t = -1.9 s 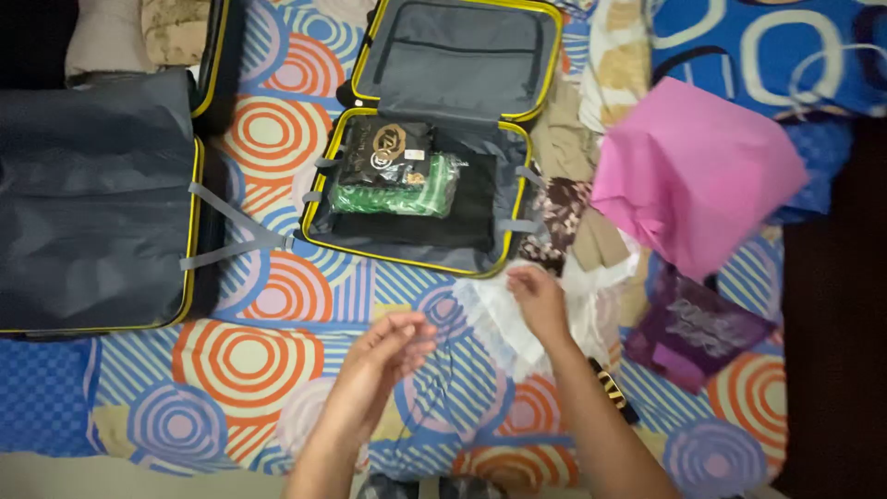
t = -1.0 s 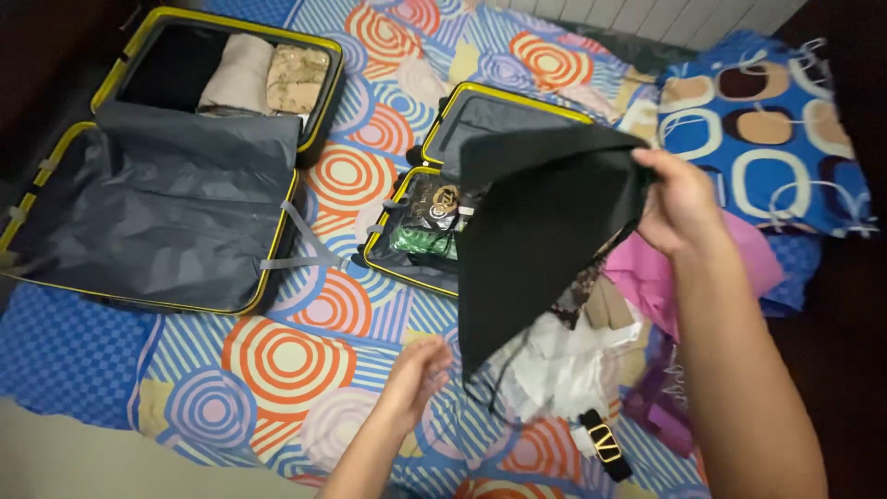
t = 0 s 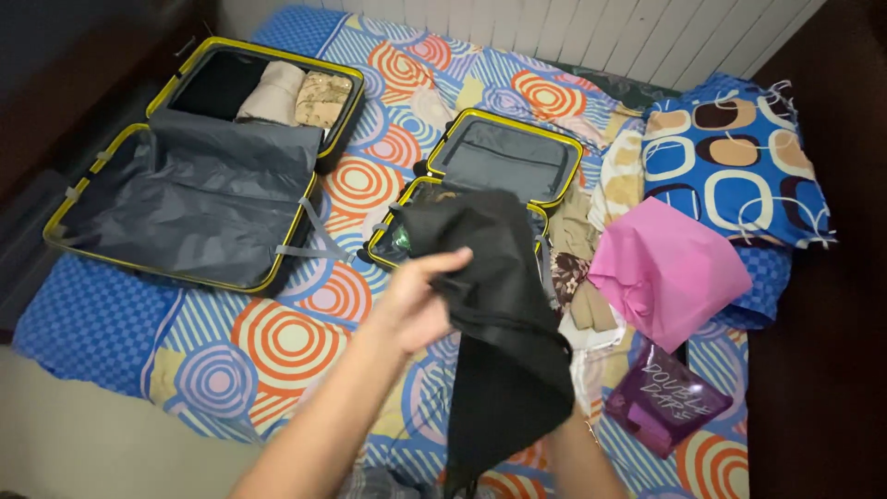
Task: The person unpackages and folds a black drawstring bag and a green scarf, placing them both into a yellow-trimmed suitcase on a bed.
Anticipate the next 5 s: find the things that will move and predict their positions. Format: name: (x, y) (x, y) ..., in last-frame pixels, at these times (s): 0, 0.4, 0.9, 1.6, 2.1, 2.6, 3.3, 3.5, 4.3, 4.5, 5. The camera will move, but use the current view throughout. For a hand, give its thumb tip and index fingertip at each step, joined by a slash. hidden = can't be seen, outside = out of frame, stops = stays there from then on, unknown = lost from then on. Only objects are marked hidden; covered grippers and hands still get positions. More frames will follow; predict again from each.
black drawstring bag: (496, 319) (431, 284) (499, 230) (504, 260) (382, 259) (283, 239) (323, 309) (333, 308) (323, 274) (321, 261) (285, 238)
black folded garment: (437, 213) (437, 213) (437, 213) (437, 213) (437, 213) (437, 213) (437, 213) (437, 213) (437, 213) (426, 218) (427, 241)
clear plastic wrapper with gold logo: (439, 212) (439, 212) (439, 212) (439, 212) (439, 212) (439, 212) (439, 212) (439, 212) (439, 212) (429, 217) (426, 239)
left hand: (457, 256)/(483, 251) (312, 323)/(316, 298) (351, 328)/(351, 295) (470, 179)/(434, 90) (321, 161)/(326, 154) (233, 245)/(249, 226) (289, 336)/(291, 333) (308, 316)/(305, 316) (304, 290)/(288, 282) (314, 289)/(300, 278) (338, 299)/(334, 290)
right hand: (537, 327)/(525, 319) (563, 237)/(559, 217) (667, 154)/(674, 121) (539, 168)/(524, 145) (557, 220)/(564, 209) (463, 257)/(464, 239) (428, 361)/(429, 345) (430, 345)/(438, 330) (428, 267)/(430, 265) (443, 239)/(444, 220) (446, 229)/(447, 229)

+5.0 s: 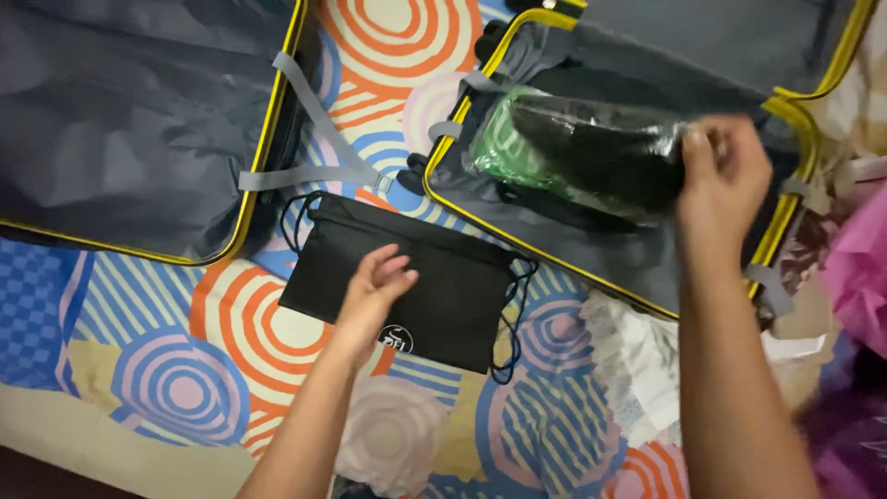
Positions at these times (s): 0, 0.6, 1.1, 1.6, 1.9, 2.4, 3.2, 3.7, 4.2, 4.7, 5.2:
black folded garment: (603, 152) (525, 248) (508, 256) (469, 244) (484, 256) (471, 271) (568, 266) (573, 268) (577, 272) (550, 294) (516, 256)
clear plastic wrapper with gold logo: (599, 146) (524, 246) (503, 260) (466, 248) (482, 261) (464, 270) (553, 265) (549, 266) (559, 272) (547, 299) (535, 261)
left hand: (411, 275)/(395, 244) (447, 268)/(455, 250) (401, 219)/(462, 213) (368, 236)/(419, 209) (401, 271)/(422, 227) (415, 261)/(421, 258) (420, 199)/(430, 213) (405, 142)/(387, 147) (437, 234)/(446, 223) (485, 286)/(495, 264) (450, 265)/(455, 238)
right hand: (693, 137)/(696, 139) (628, 262)/(619, 241) (470, 408)/(470, 416) (555, 309)/(554, 277) (571, 304)/(565, 276) (484, 356)/(497, 284) (638, 266)/(619, 257) (663, 268)/(635, 256) (674, 273)/(645, 255) (656, 265)/(609, 264) (653, 241)/(621, 263)

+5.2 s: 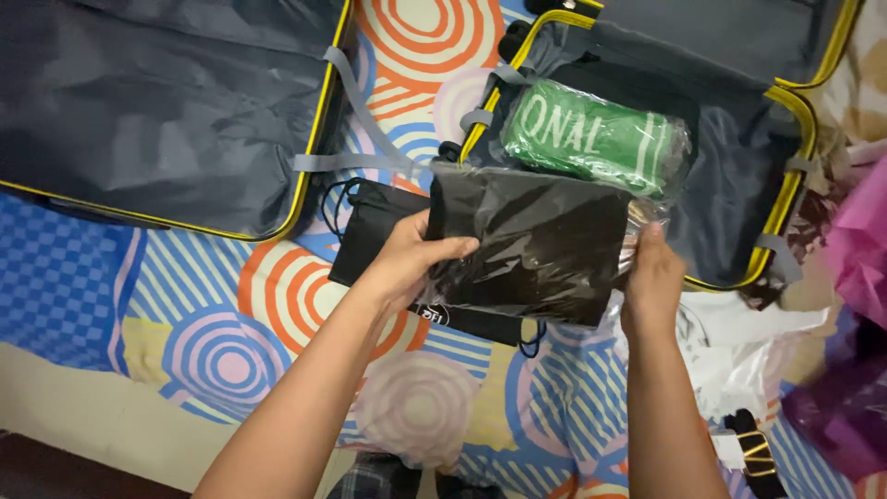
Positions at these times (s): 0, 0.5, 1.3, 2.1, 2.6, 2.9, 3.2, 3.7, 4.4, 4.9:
black folded garment: (527, 245) (449, 233) (414, 252) (425, 255) (416, 248) (415, 244) (440, 262) (443, 261) (477, 269) (516, 278)
clear plastic wrapper with gold logo: (547, 247) (586, 256) (541, 321) stops
left hand: (473, 246)/(474, 224) (391, 231)/(405, 197) (402, 317)/(412, 288) (360, 270)/(354, 259) (346, 267)/(343, 268) (333, 271)/(344, 267) (357, 292)/(356, 283) (361, 283)/(357, 283) (363, 286)/(342, 270) (461, 325)/(463, 307)
right hand: (656, 226)/(626, 249) (693, 225)/(652, 252) (506, 299)/(501, 287) (485, 321)/(473, 306) (496, 293)/(505, 289) (480, 264)/(486, 264) (525, 299)/(541, 298) (485, 282)/(494, 256) (614, 327)/(614, 319) (466, 290)/(471, 287)

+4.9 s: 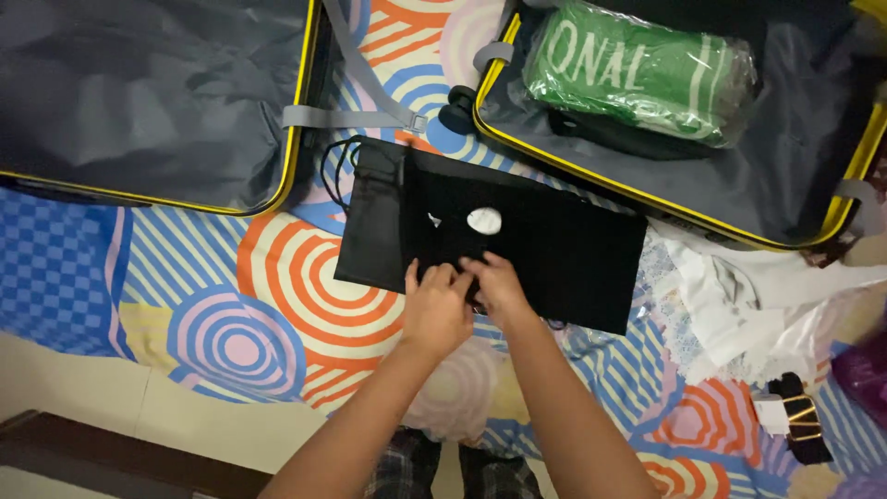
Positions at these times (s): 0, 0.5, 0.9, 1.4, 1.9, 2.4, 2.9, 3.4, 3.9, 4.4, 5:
black folded garment: (520, 243) (492, 246) (478, 245) (475, 244) (479, 249) (470, 246) (433, 236) (430, 241) (434, 238) (422, 241) (384, 246)
left hand: (460, 298)/(461, 278) (378, 271)/(383, 257) (355, 281)/(352, 255) (367, 280)/(367, 264) (337, 244)/(336, 243) (315, 227)/(304, 228) (332, 242)/(325, 241) (328, 241)/(330, 239) (361, 220)/(380, 228) (379, 248)/(370, 244) (357, 252)/(371, 240)
right hand: (465, 258)/(471, 254) (494, 264)/(494, 258) (532, 262)/(532, 255) (522, 273)/(528, 255) (361, 270)/(363, 240) (619, 294)/(649, 289) (528, 266)/(544, 240) (531, 266)/(554, 253) (485, 252)/(502, 221) (472, 266)/(487, 250) (378, 281)/(405, 247)

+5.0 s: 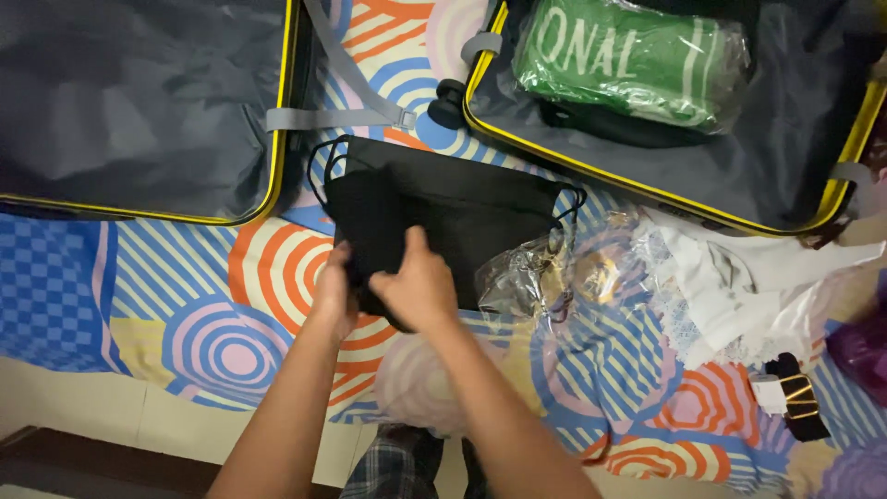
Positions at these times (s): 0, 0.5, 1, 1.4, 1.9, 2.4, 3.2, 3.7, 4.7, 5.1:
black folded garment: (374, 243) (354, 264) (445, 274) (453, 273) (461, 264) (519, 242) (724, 267) (575, 216) (643, 458) outside
clear plastic wrapper with gold logo: (571, 274) (571, 274) (571, 274) (571, 274) (571, 274) (571, 274) (481, 240) (359, 190) outside hidden
left hand: (346, 251)/(361, 237) (356, 219)/(400, 217) (354, 252)/(389, 252) (397, 222)/(436, 229) (426, 227)/(463, 239) (487, 247)/(495, 253) (398, 267)/(399, 224) (353, 252)/(308, 235) (111, 195)/outside unknown
right hand: (369, 280)/(396, 243) (358, 358)/(381, 264) (530, 208)/(533, 185) (548, 187)/(563, 158) (498, 243)/(491, 233) (569, 242)/(539, 231) (782, 288)/(742, 249) (626, 225)/(604, 202) (774, 461)/(716, 442) outside

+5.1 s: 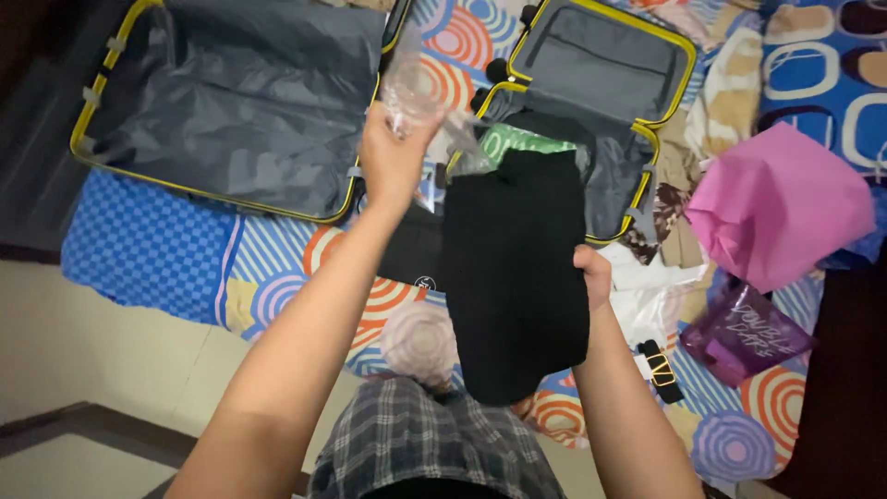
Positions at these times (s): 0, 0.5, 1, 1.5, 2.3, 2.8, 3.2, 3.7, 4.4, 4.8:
black folded garment: (516, 274) (484, 296) (557, 235) (560, 176) (565, 180) (577, 206) (578, 189) (607, 156) (632, 157) (655, 156)
clear plastic wrapper with gold logo: (420, 104) (506, 28) outside outside outside outside outside outside outside outside
left hand: (439, 116)/(399, 114) (514, 83)/(469, 83) (528, 74)/(523, 37) (502, 76)/(509, 70) (548, 92)/(541, 44) (516, 94)/(522, 69) (529, 63)/(526, 51) (589, 61)/(610, 20) (615, 120)/(629, 23) (584, 112)/(577, 27)
right hand: (574, 254)/(544, 248) (543, 249)/(501, 248) (607, 197)/(575, 182) (631, 175)/(596, 150) (633, 164)/(575, 140) (629, 186)/(592, 165) (628, 182)/(634, 142) (595, 196)/(699, 125) (617, 205)/(663, 115) (633, 189)/(728, 94)

